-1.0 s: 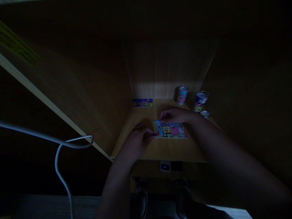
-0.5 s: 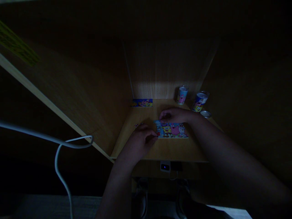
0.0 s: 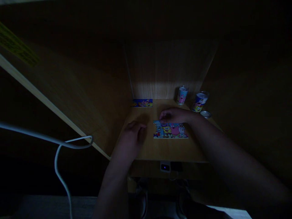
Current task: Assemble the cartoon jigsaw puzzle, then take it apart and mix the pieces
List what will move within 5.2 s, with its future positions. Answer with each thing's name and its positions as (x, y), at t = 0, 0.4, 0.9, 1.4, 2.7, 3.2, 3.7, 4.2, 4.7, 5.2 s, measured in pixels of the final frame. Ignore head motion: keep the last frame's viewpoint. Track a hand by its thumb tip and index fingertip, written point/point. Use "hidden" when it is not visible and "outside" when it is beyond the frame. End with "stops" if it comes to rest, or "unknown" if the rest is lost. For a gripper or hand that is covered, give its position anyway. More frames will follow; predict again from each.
small jigsaw piece: hidden (142, 130) (149, 134) (149, 134) (155, 130) (155, 129) hidden hidden hidden hidden
left hand: (141, 130)/(146, 129) (139, 133)/(144, 132) (148, 134)/(150, 135) (148, 134)/(150, 134) (153, 131)/(157, 132) (151, 129)/(157, 130) (127, 131)/(137, 124) (134, 129)/(138, 127) (140, 132)/(143, 133) (146, 134)/(147, 134)

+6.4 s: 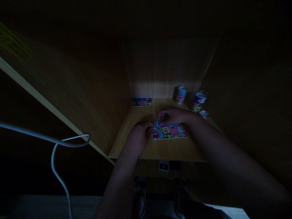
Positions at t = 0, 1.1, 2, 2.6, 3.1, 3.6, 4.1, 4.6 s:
left hand: (151, 129)/(156, 129) (148, 127)/(155, 129) (151, 133)/(160, 132) (138, 129)/(143, 128) (146, 130)/(146, 130) (146, 131)/(145, 130) (148, 127)/(149, 127) (148, 128)/(152, 129)

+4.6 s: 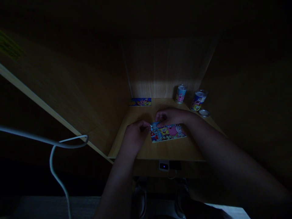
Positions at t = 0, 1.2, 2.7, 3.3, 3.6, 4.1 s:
light blue cartoon jigsaw puzzle: (168, 132) (168, 132) (152, 121) (155, 119) (156, 117) (156, 116)
left hand: (148, 128)/(152, 129) (149, 128)/(151, 130) (145, 128)/(148, 123) (146, 128)/(148, 129) (151, 127)/(151, 127) (153, 128)/(153, 125)
right hand: (158, 128)/(157, 124) (158, 128)/(157, 123) (162, 116)/(161, 115) (161, 116)/(160, 115) (162, 114)/(161, 114) (158, 117)/(159, 115)

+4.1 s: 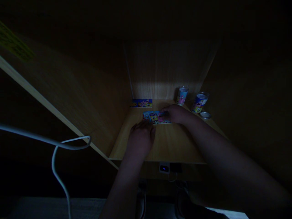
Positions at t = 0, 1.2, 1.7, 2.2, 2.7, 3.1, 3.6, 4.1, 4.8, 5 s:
light blue cartoon jigsaw puzzle: (157, 117) (156, 118) (156, 118) (156, 118) (159, 117) (162, 116) (163, 116) stops
right hand: (160, 118)/(160, 116) (162, 123)/(157, 119) (162, 124)/(157, 118) (162, 123)/(157, 118) (161, 116)/(162, 118) (164, 115)/(164, 115) (164, 115)/(166, 114) (165, 111)/(168, 106) (166, 108)/(168, 107) (161, 114)/(160, 110)

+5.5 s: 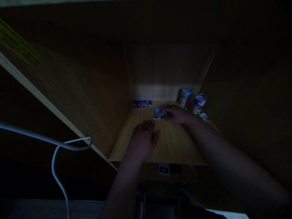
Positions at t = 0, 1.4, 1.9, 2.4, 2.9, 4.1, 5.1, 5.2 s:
light blue cartoon jigsaw puzzle: (165, 114) (162, 105) (162, 105) (162, 105) (162, 105) (152, 104) (142, 105) (141, 104)
dark blue cartoon jigsaw puzzle: (141, 105) (141, 105) (141, 105) (141, 105) (141, 107) (154, 125) stops
left hand: (159, 133)/(156, 127) (159, 133)/(156, 126) (159, 132)/(156, 127) (158, 133)/(156, 126) (156, 132)/(154, 122) (159, 135)/(160, 132) stops
right hand: (162, 119)/(160, 115) (158, 117)/(160, 109) (153, 117)/(154, 107) (150, 120)/(148, 110) (150, 120)/(148, 116) (156, 112)/(156, 112) (150, 116)/(150, 111) (150, 116)/(150, 110)

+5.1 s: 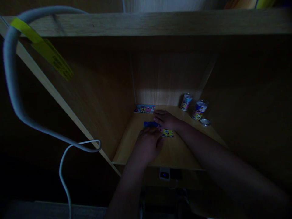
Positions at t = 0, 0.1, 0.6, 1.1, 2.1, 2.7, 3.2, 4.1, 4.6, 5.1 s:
left hand: (163, 139)/(164, 138) (163, 139)/(164, 138) (163, 140)/(164, 139) (157, 135)/(158, 130) (159, 136)/(158, 133) (167, 141)/(166, 131) (166, 142)/(167, 134) stops
right hand: (153, 120)/(152, 115) (153, 120)/(152, 114) (153, 118)/(151, 113) (167, 117)/(166, 119) (166, 123)/(166, 122) (163, 124)/(163, 125) (165, 119)/(164, 119) (167, 120)/(166, 119) (167, 122)/(167, 120) (168, 117)/(167, 118)

